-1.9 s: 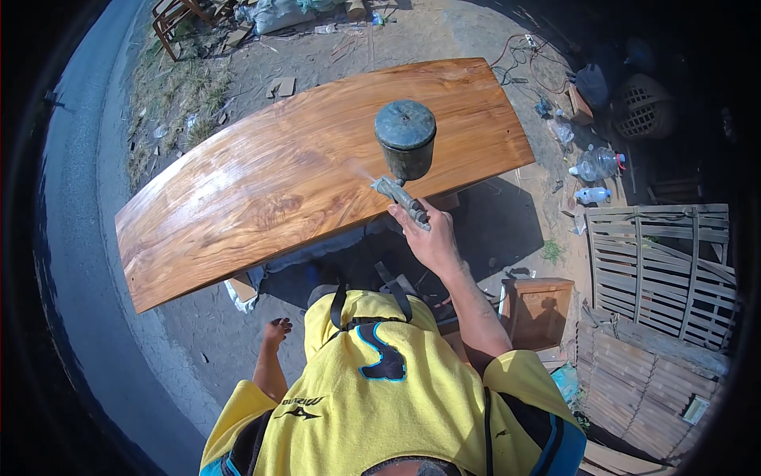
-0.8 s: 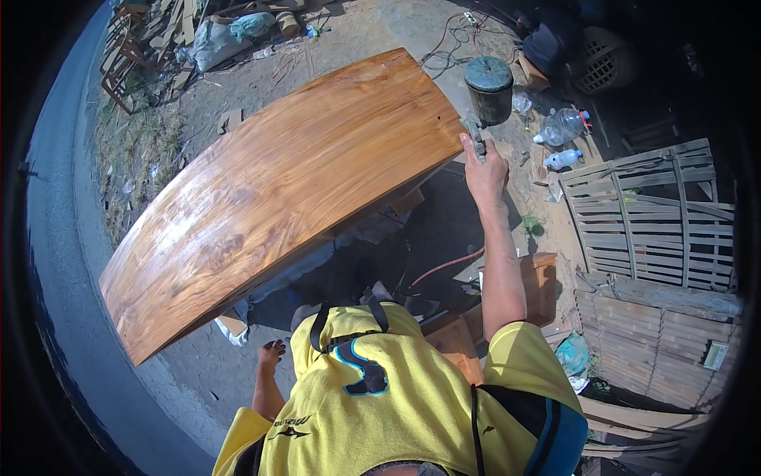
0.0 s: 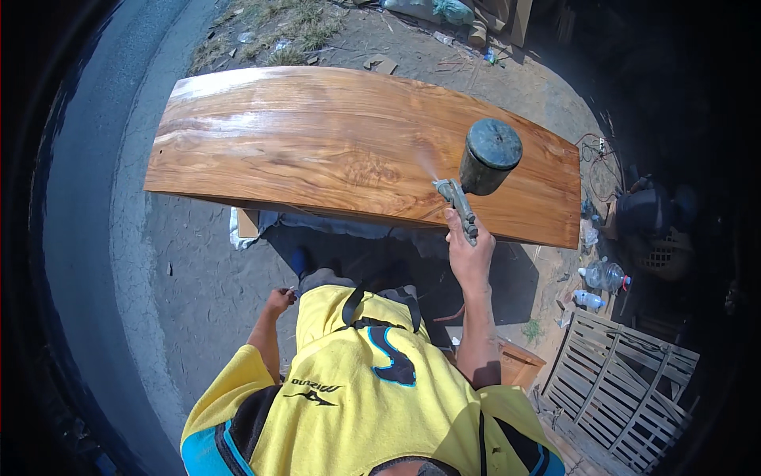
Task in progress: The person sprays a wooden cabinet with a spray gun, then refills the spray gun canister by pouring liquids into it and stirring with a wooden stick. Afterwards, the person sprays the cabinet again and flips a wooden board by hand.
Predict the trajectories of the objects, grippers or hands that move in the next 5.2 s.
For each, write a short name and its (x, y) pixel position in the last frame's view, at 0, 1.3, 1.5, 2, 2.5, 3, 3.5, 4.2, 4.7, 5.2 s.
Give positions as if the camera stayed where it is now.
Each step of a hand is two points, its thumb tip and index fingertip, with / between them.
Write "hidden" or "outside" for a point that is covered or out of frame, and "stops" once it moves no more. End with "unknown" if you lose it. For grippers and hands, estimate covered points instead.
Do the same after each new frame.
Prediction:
metal spray gun with canister: (474, 183) (156, 101) (182, 88) (230, 73) (154, 97) (198, 135) (178, 238) (186, 251) (123, 223) (112, 180)
round metal canister lid: (495, 143) (142, 73) (169, 56) (221, 34) (138, 74) (195, 93) (184, 204) (189, 226) (118, 194) (108, 151)
left hand: (292, 289)/(294, 294) (239, 304)/(244, 306) (237, 305)/(242, 308) (235, 304)/(240, 307) (229, 303)/(234, 306) (161, 254)/(166, 257) (172, 279)/(177, 280) (162, 311)/(166, 312) (140, 285)/(143, 287) (142, 283)/(146, 284)
right hand: (450, 211)/(451, 221) (149, 130)/(173, 136) (174, 119)/(200, 130) (216, 104)/(244, 120) (143, 129)/(166, 132) (177, 167)/(200, 177) (162, 262)/(178, 265) (171, 265)/(189, 278) (115, 239)/(131, 247) (105, 197)/(119, 203)

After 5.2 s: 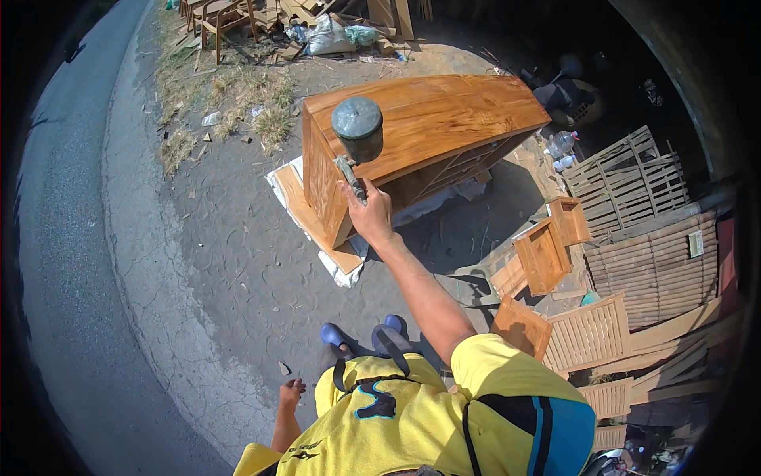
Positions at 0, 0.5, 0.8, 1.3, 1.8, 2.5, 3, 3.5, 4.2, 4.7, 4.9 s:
metal spray gun with canister: (360, 155) (415, 246) (456, 244) (525, 216) (535, 204) (544, 212) (553, 164) (563, 137) (577, 124) (565, 118) (555, 122)
round metal canister lid: (357, 117) (432, 223) (463, 223) (551, 196) (587, 190) (551, 198) (554, 153) (564, 128) (577, 117) (564, 112) (553, 116)
left hand: (298, 378)/(300, 379) (383, 255)/(373, 219) (478, 251)/(471, 213) (527, 217)/(528, 185) (533, 219)/(538, 183) (541, 225)/(548, 182) (551, 173)/(552, 145) (566, 146)/(563, 124) (579, 131)/(575, 113) (566, 123)/(563, 109) (558, 128)/(552, 114)
right hand: (343, 185)/(357, 192) (402, 273)/(402, 269) (442, 264)/(441, 256) (541, 210)/(557, 182) (581, 200)/(592, 177) (561, 200)/(548, 185) (544, 216)/(535, 220) (528, 244)/(523, 248) (582, 197)/(580, 199) (567, 156)/(570, 161) (554, 150)/(559, 155)

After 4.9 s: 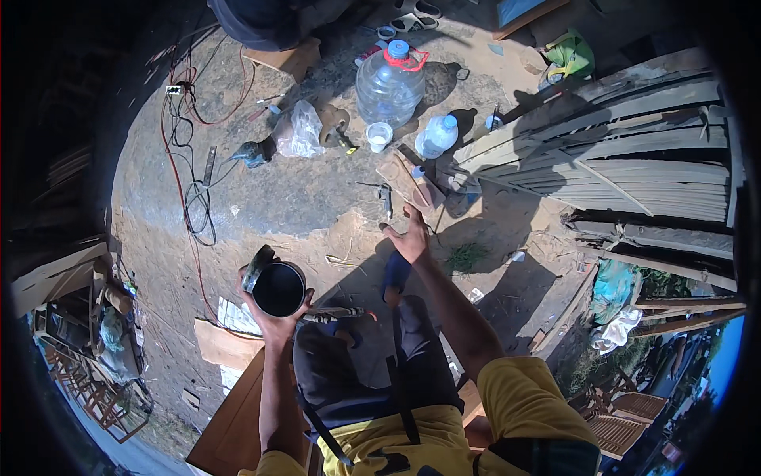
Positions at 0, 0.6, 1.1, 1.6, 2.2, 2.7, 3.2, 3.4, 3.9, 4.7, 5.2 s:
metal spray gun with canister: (283, 293) (308, 215) (330, 197) (343, 209) (339, 210) (339, 210) (344, 208) (339, 205) (333, 203) (360, 194) (362, 187)
round metal canister lid: (257, 268) (295, 197) (320, 179) (340, 189) (337, 190) (337, 190) (338, 188) (332, 187) (328, 185) (369, 173) (380, 192)
clear plastic cup: (379, 136) (382, 131) (367, 178) (359, 205) (352, 207) (352, 205) (369, 201) (379, 175) (384, 130) (376, 139) (376, 139)
left hand: (313, 295)/(247, 267) (328, 219)/(287, 196) (338, 207)/(312, 176) (352, 220)/(333, 184) (350, 220)/(332, 185) (350, 220)/(332, 185) (352, 219)/(334, 182) (348, 217)/(329, 182) (342, 215)/(320, 182) (362, 206)/(363, 172) (363, 200)/(367, 176)
right hand: (379, 228)/(404, 203) (371, 138)/(392, 127) (370, 189)/(376, 163) (380, 217)/(365, 183) (372, 215)/(357, 185) (374, 207)/(358, 187) (375, 214)/(376, 181) (374, 180)/(384, 157) (373, 133)/(392, 121) (375, 174)/(376, 172) (375, 191)/(384, 187)

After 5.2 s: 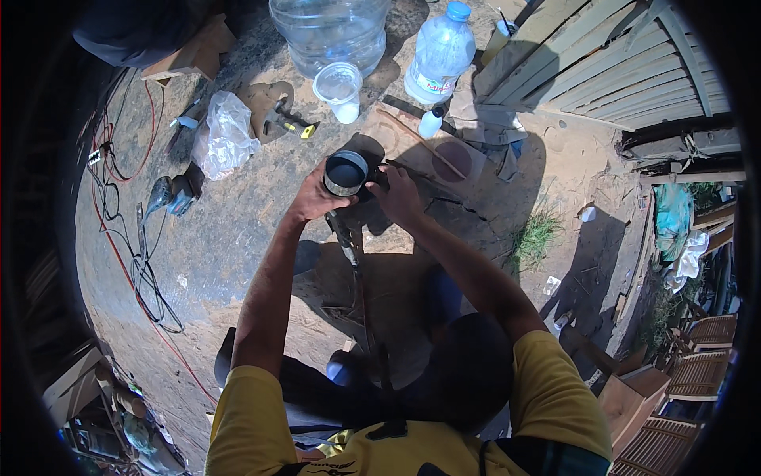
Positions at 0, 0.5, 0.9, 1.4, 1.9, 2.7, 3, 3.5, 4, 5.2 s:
small white plastic bottle: (430, 123) (429, 121) (412, 142) (383, 165) (377, 154) (369, 152) (368, 150) (368, 149) (377, 153) (369, 147)
small black bottle cap: (438, 111) (435, 109) (403, 132) (354, 166) (334, 168) (333, 168) (334, 172) (335, 173) (329, 167) (340, 167)
left hand: (353, 203)/(346, 162) (355, 202)/(343, 156) (347, 187)/(314, 138) (363, 172)/(361, 154) (345, 176)/(336, 159) (348, 177)/(337, 157) (349, 179)/(333, 154) (352, 180)/(334, 153) (331, 178)/(334, 149) (353, 176)/(334, 148)
right hand: (369, 182)/(380, 171) (419, 132)/(440, 112) (407, 151)/(419, 127) (385, 180)/(386, 150) (393, 166)/(382, 137) (391, 163)/(370, 134) (390, 160)/(367, 133) (390, 156)/(366, 135) (392, 163)/(380, 137) (390, 156)/(367, 133)

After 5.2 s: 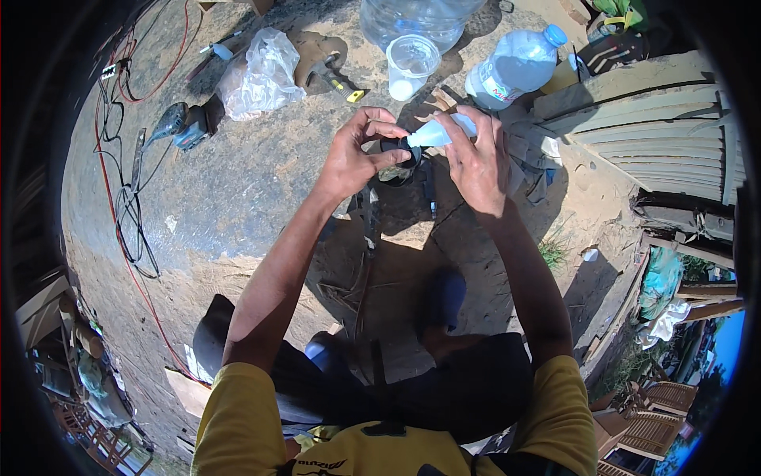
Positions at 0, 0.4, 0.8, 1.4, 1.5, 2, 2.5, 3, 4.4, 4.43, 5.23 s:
metal spray gun with canister: (394, 174) (394, 174) (394, 174) (394, 174) (394, 174) (394, 174) (389, 159) (379, 163) (357, 194) (357, 193) (327, 187)
small white plastic bottle: (438, 132) (436, 129) (436, 132) (442, 146) (438, 145) (465, 153) (498, 131) (492, 132) stops
small black bottle cap: (403, 143) (400, 142) (402, 141) (422, 140) (422, 136) (471, 140) (511, 124) stops
wooden stirring stick: (494, 159) (494, 159) (494, 159) (494, 159) (494, 159) (494, 159) (494, 159) (494, 159) (361, 225) (363, 216) (487, 146)
left hand: (406, 156)/(394, 121) (407, 155)/(394, 119) (400, 154)/(392, 119) (383, 143)/(403, 122) (390, 146)/(408, 120) (425, 163)/(442, 113) (399, 186)/(381, 131) (385, 188)/(375, 139) (367, 223)/(343, 159) (367, 223)/(342, 158) (355, 214)/(331, 164)
right hand: (449, 147)/(438, 117) (450, 144)/(440, 115) (446, 150)/(441, 117) (431, 157)/(437, 131) (427, 160)/(432, 132) (437, 164)/(454, 139) (478, 138)/(495, 123) (486, 168)/(493, 166) (440, 208)/(438, 205) (443, 213)/(441, 210) (498, 178)/(504, 169)

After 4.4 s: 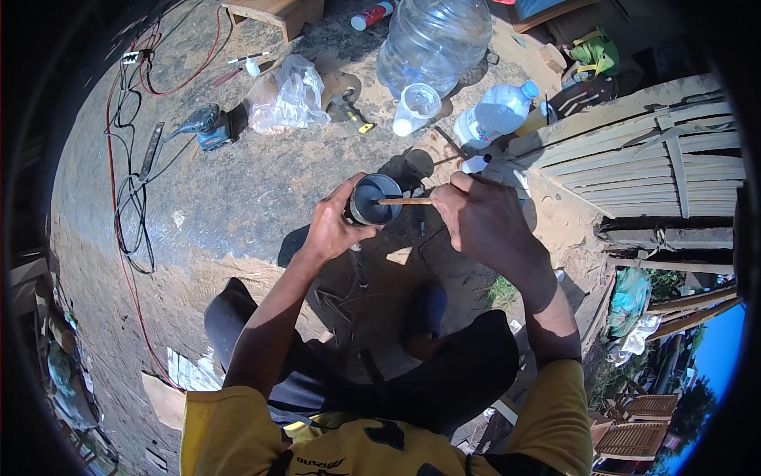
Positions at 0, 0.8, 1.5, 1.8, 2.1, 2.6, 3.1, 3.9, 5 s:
metal spray gun with canister: (373, 203) (352, 195) (321, 249) (337, 331) hidden hidden hidden hidden hidden
round metal canister lid: (402, 195) (402, 195) (391, 187) (395, 226) hidden hidden hidden hidden hidden
wooden stirring stick: (408, 201) (471, 177) hidden hidden hidden hidden hidden hidden hidden
left hand: (379, 228)/(364, 174) (373, 219)/(358, 177) (350, 278)/(289, 214) (422, 391)/(246, 268) unknown
right hand: (449, 213)/(448, 210) (478, 205)/(483, 199) (388, 199)/(382, 151) unknown

